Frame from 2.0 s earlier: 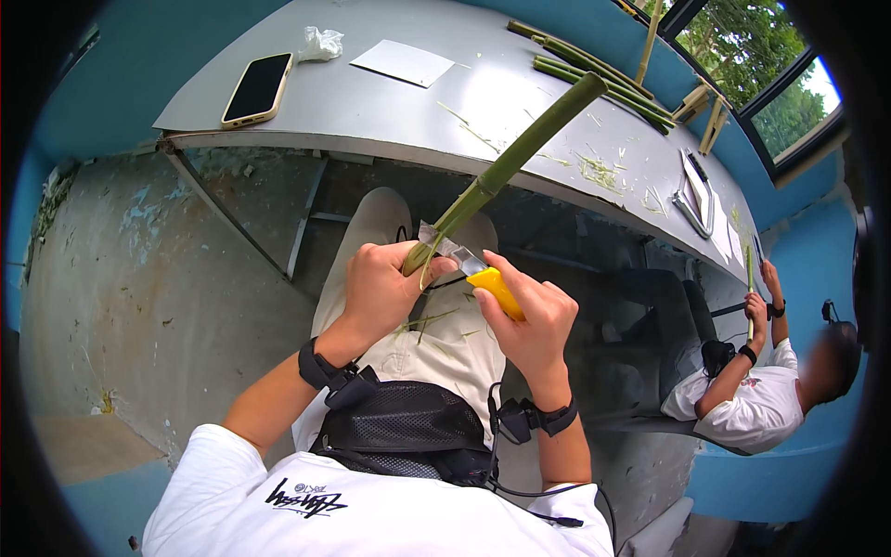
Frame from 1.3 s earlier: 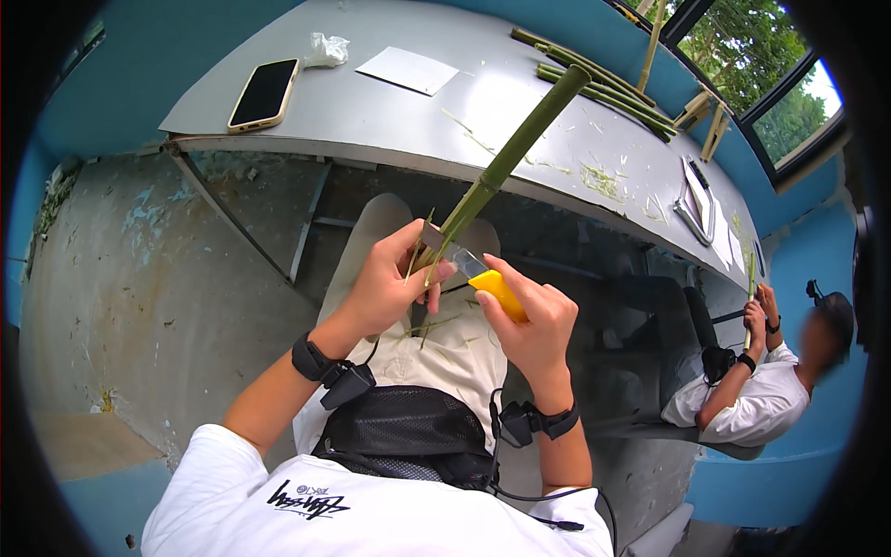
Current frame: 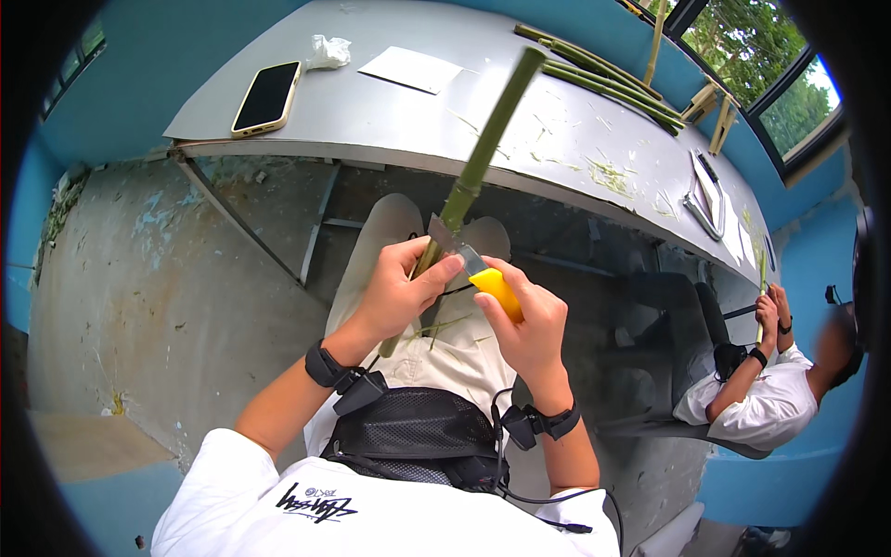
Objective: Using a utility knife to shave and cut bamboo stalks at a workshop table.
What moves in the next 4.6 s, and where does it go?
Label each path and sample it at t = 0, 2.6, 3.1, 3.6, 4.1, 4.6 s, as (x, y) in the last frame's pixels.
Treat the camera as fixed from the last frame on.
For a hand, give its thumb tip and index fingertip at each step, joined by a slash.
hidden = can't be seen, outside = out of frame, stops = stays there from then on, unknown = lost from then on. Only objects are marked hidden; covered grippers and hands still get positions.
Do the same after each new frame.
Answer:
green bamboo stalk: (454, 213) (401, 189) (442, 178) (478, 194) (467, 189) (472, 198)
yellow-handled utility knife: (479, 273) (440, 263) (485, 242) (500, 266) (486, 272) (481, 277)
left hand: (459, 262)/(451, 273) (436, 241)/(419, 245) (441, 240)/(441, 207) (457, 251)/(477, 218) (452, 269)/(467, 249) (461, 270)/(457, 261)
right hand: (476, 296)/(489, 260) (682, 463)/(833, 370) (470, 278)/(477, 270) (504, 295)/(513, 268) (491, 292)/(499, 260) (485, 300)/(495, 252)

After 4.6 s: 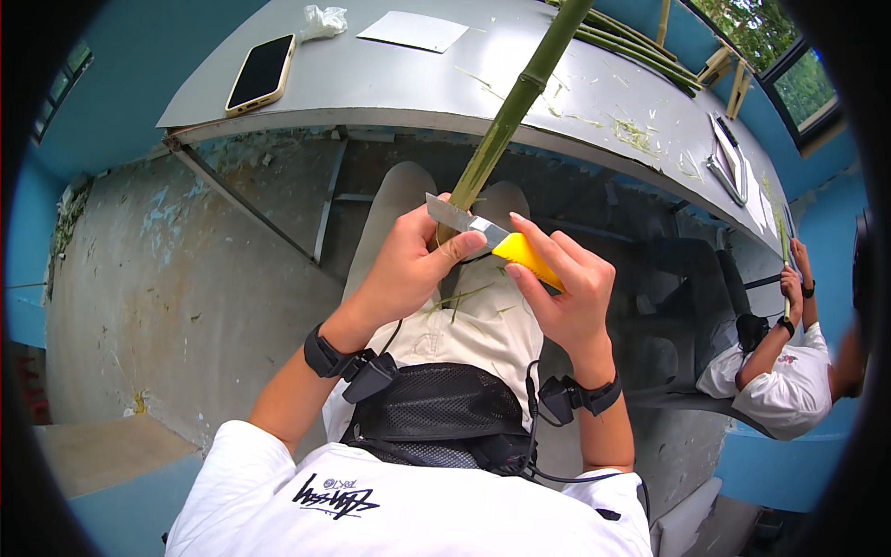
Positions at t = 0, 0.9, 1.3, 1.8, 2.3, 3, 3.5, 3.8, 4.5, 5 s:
green bamboo stalk: (487, 157) (499, 156) (491, 146) (486, 144) (490, 149) (491, 160) (485, 138) stops
yellow-handled utility knife: (501, 242) (505, 248) (504, 234) (501, 234) (503, 236) (506, 236) (509, 209) (505, 206) (505, 198) (506, 186)
left hand: (480, 235)/(474, 226) (489, 243)/(447, 244) (456, 237)/(415, 154) (432, 206)/(450, 192) (429, 216)/(425, 168) (457, 235)/(449, 209) (461, 202)/(459, 184) (482, 194)/(473, 201) (486, 198)/(468, 197) (489, 184)/(452, 206)
right hand: (507, 267)/(516, 214) (506, 269)/(522, 220) (509, 258)/(523, 210) (505, 260)/(518, 212) (507, 263)/(520, 216) (509, 261)/(519, 219) (512, 232)/(522, 192) (510, 230)/(518, 189) (511, 222)/(520, 180) (511, 210)/(522, 168)

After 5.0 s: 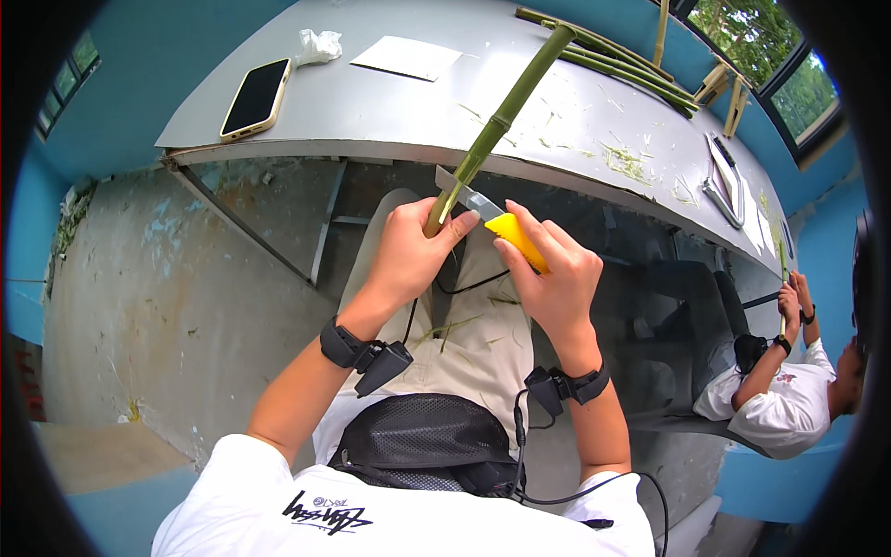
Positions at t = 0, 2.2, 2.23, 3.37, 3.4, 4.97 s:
green bamboo stalk: (472, 164) (463, 184) (462, 185) (448, 181) (455, 188) (449, 216)
yellow-handled utility knife: (496, 219) (513, 204) (512, 207) (520, 199) (519, 198) (507, 221)
left hand: (478, 216)/(442, 237) (495, 196)/(445, 228) (493, 197)/(445, 228) (501, 190)/(460, 219) (503, 194)/(458, 220) (492, 227)/(454, 241)
right hand: (500, 243)/(512, 200) (520, 228)/(531, 188) (518, 229)/(530, 189) (524, 224)/(538, 184) (525, 224)/(539, 185) (512, 246)/(528, 198)

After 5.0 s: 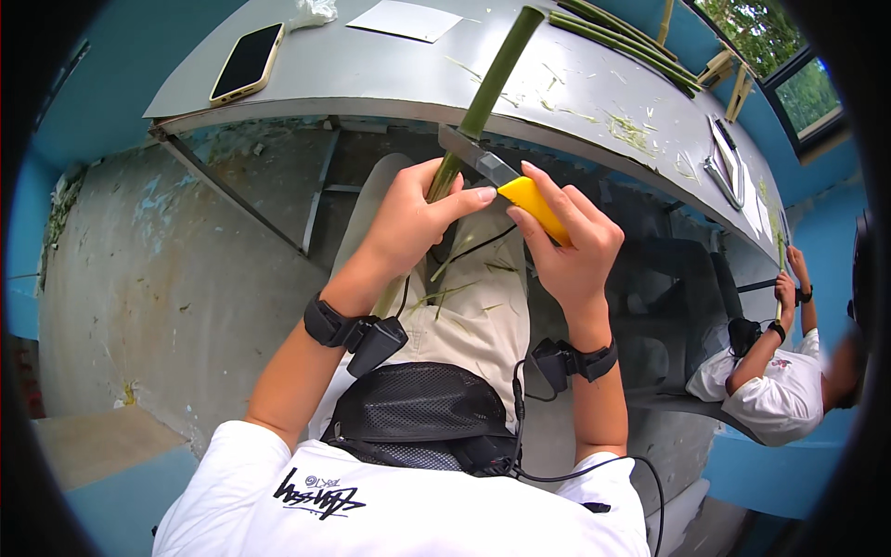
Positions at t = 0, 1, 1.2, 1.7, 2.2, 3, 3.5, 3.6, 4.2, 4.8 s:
green bamboo stalk: (447, 175) (460, 189) (443, 174) (445, 185) (445, 185) (452, 197) (449, 193) (444, 185) (454, 194) (445, 193)
yellow-handled utility knife: (508, 182) (486, 182) (501, 185) (503, 192) (519, 188) (504, 202) (503, 202) (510, 191) (503, 198) (503, 203)
left hand: (492, 187)/(452, 202) (495, 187)/(460, 215) (481, 188)/(453, 203) (496, 203)/(444, 218) (498, 203)/(440, 230) (500, 214)/(444, 234) (497, 208)/(437, 233) (494, 202)/(436, 231) (494, 202)/(456, 227) (497, 206)/(436, 226)
right hand: (512, 208)/(531, 159) (493, 207)/(514, 159) (503, 210)/(519, 161) (505, 218)/(518, 167) (512, 218)/(532, 169) (506, 229)/(518, 179) (507, 223)/(525, 175) (506, 220)/(529, 172) (505, 223)/(519, 175) (508, 228)/(522, 180)

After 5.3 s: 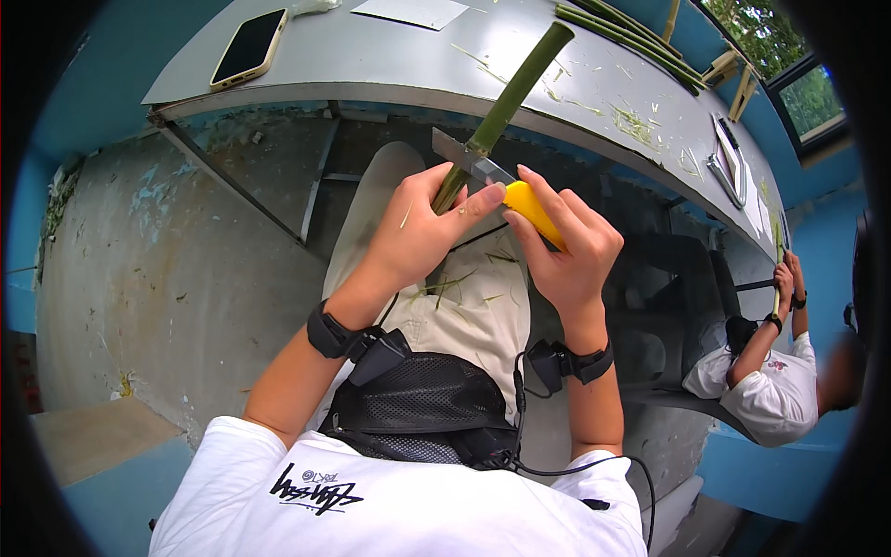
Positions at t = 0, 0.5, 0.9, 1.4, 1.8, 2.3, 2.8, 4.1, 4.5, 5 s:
green bamboo stalk: (455, 182) (454, 178) (451, 179) (440, 187) (447, 178) (427, 56) (411, 47) (417, 15) stops
yellow-handled utility knife: (507, 187) (511, 186) (504, 188) (485, 194) (504, 191) (575, 133) (586, 79) (582, 125) (574, 131) (611, 58)
left hand: (504, 191)/(460, 211) (514, 202)/(453, 207) (509, 207)/(444, 212) (488, 190)/(436, 213) (481, 201)/(447, 209) (464, 51)/(461, 39) (446, 60)/(440, 35) (421, 311)/(420, 308) (434, 268)/(434, 260) (463, 228)/(449, 209)
right hand: (510, 212)/(526, 164) (512, 214)/(526, 166) (506, 213)/(520, 167) (495, 222)/(513, 171) (509, 219)/(525, 169) (572, 159)/(588, 131) (586, 108)/(593, 92) (598, 137)/(579, 122) (591, 146)/(578, 138) (624, 80)/(603, 70)

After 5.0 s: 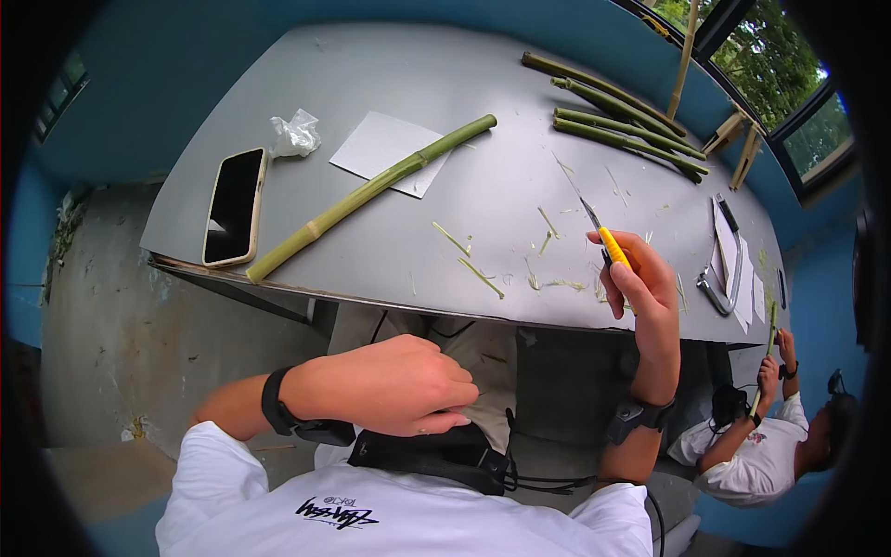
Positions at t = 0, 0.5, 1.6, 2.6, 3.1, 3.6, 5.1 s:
green bamboo stalk: (373, 189) (404, 215) (459, 223) (460, 231) (463, 230) (460, 228) (455, 225)
yellow-handled utility knife: (601, 230) (480, 185) (489, 258) (498, 260) (501, 266) (506, 252) (512, 218)
left hand: (445, 403)/(434, 383) (384, 260)/(367, 234) (437, 258)/(466, 195) (427, 284)/(415, 251) (432, 313)/(456, 246) (425, 317)/(461, 232) (439, 271)/(466, 211)
right hand: (609, 265)/(591, 239) (508, 203)/(512, 190) (510, 281)/(489, 246) (523, 285)/(499, 248) (524, 293)/(501, 250) (528, 279)/(506, 238) (534, 238)/(515, 212)

